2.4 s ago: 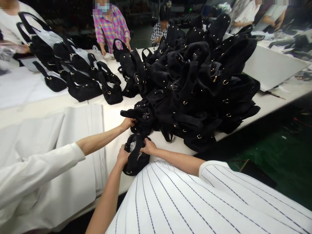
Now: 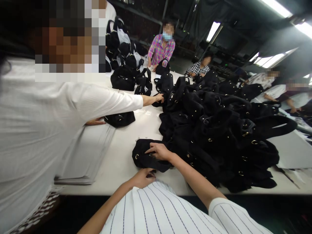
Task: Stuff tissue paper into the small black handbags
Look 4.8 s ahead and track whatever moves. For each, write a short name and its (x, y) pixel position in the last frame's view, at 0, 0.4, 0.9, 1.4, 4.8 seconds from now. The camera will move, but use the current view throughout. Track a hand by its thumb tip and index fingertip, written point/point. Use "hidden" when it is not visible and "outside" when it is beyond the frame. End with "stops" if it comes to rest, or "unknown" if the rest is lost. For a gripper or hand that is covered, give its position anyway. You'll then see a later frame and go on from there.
small black handbag with gold rings: (150, 156) (149, 156) (149, 156) (135, 160) (144, 154)
left hand: (154, 180)/(158, 172) (135, 157)/(133, 152) (136, 157)/(135, 150) (117, 156)/(118, 152) (147, 158)/(145, 160)
right hand: (153, 153)/(146, 153) (159, 162)/(158, 167) (149, 171)/(146, 169) (138, 163)/(137, 168) (154, 142)/(153, 139)

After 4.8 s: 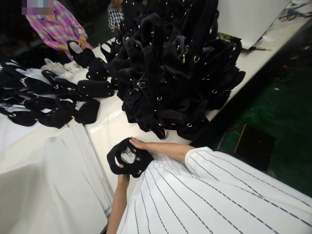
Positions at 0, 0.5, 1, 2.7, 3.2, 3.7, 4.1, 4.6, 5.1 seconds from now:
small black handbag with gold rings: (129, 158) (129, 159) (130, 159) (131, 158) (127, 160) (123, 164) (125, 161) (123, 162) (123, 159)
right hand: (129, 140)/(130, 137) (126, 154)/(130, 145) (128, 156)/(124, 149) (132, 153)/(136, 155) (131, 158)/(131, 160) unknown

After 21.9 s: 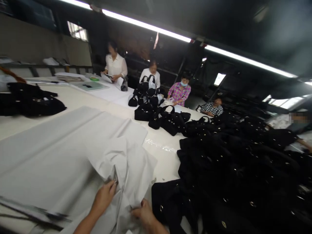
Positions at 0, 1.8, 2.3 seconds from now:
white tissue paper sheet: (119, 179) (212, 179) outside
left hand: (117, 183)/(119, 186) (201, 189)/(196, 184) outside/(255, 224)
right hand: (131, 212)/(132, 200) (223, 192)/(219, 167) outside/(291, 215)

